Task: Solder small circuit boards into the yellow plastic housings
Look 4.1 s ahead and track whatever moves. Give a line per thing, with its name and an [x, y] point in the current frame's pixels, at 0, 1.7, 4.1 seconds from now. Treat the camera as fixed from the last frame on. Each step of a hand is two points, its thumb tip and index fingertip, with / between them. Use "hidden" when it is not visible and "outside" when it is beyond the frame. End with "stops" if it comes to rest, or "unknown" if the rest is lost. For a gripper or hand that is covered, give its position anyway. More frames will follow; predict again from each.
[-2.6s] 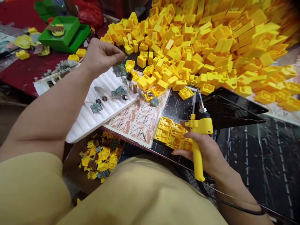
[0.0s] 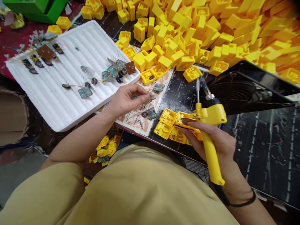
yellow soldering gun: [209, 120] hidden [207, 153]
green circuit board with wires: [151, 114] hidden [146, 108]
left hand: [151, 97]/[146, 98] [158, 118]/[155, 118] [160, 121]/[156, 125]

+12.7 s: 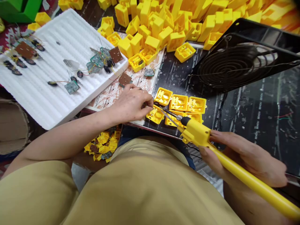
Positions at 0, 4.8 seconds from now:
left hand: [149, 107]/[149, 109] [156, 94]/[151, 98]

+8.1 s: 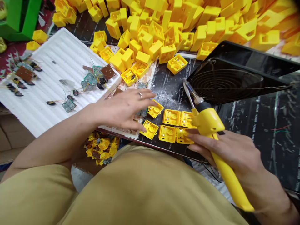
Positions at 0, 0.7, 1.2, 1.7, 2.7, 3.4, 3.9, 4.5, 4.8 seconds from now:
yellow soldering gun: [209, 127] [183, 110] [204, 124] [234, 139] [214, 134] [213, 131] [216, 138] [205, 140] [200, 139]
yellow plastic housing: [129, 77] [129, 77] [128, 77] [142, 89] stops
left hand: [148, 125]/[159, 104] [156, 82]/[150, 78] [150, 90]/[152, 92] [159, 108]/[158, 109] [160, 108]/[159, 110] [156, 100]/[156, 101] [157, 113]/[155, 117] stops
right hand: [187, 146]/[187, 135] [163, 141]/[169, 121] [179, 136]/[183, 131] [236, 150]/[256, 127] [219, 149]/[220, 150] [212, 136]/[234, 121] [219, 150]/[223, 132] [207, 152]/[219, 153] [206, 154]/[214, 154]

